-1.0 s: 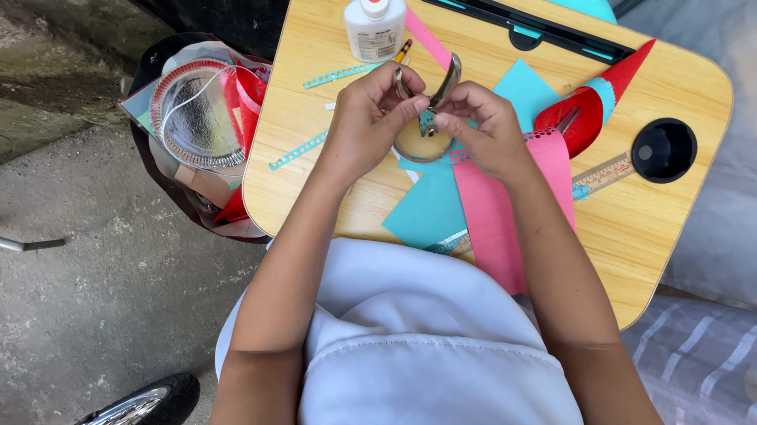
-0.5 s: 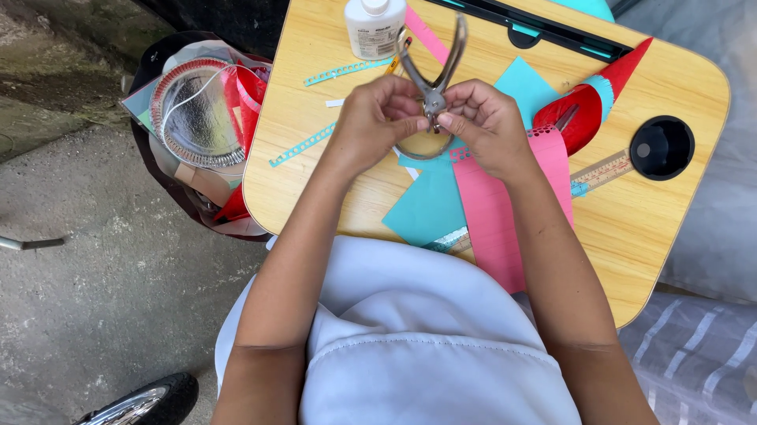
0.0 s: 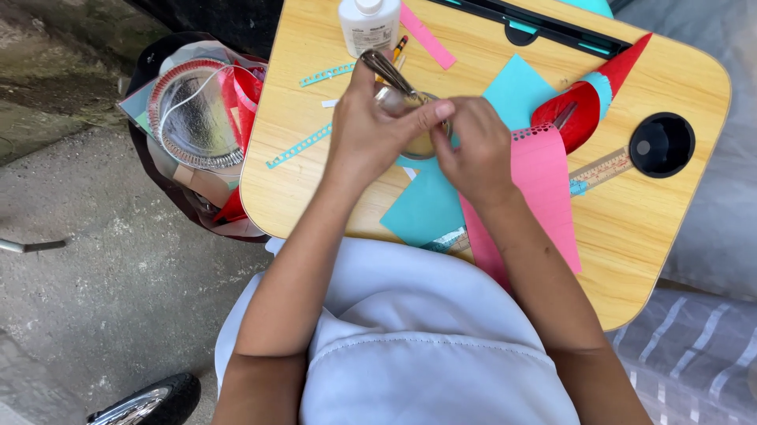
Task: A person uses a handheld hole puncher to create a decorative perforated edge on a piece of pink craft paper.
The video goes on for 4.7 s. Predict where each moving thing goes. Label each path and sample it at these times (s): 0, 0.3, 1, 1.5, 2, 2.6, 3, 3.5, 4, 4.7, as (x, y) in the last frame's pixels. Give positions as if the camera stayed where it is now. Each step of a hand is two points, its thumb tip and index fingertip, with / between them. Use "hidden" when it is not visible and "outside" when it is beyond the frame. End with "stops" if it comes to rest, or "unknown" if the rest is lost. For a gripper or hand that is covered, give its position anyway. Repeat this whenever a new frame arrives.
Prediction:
metal handheld hole puncher: (405, 87) (388, 98) (395, 100) (403, 100) (417, 95) (391, 89) (394, 95) (405, 107) (409, 90) (458, 21)
left hand: (444, 104)/(394, 63) (403, 88)/(395, 63) (425, 108)/(407, 86) (430, 119)/(418, 101) (425, 123)/(414, 109) (409, 91)/(385, 82) (400, 106)/(408, 98) (410, 105)/(423, 106) (424, 116)/(412, 99) (446, 46)/(442, 33)
right hand: (435, 117)/(436, 112) (443, 124)/(444, 108) (423, 128)/(421, 110) (428, 124)/(422, 112) (426, 123)/(418, 117) (445, 120)/(423, 108) (444, 140)/(440, 129) (441, 148)/(447, 118) (427, 125)/(440, 92) (518, 187)/(513, 170)

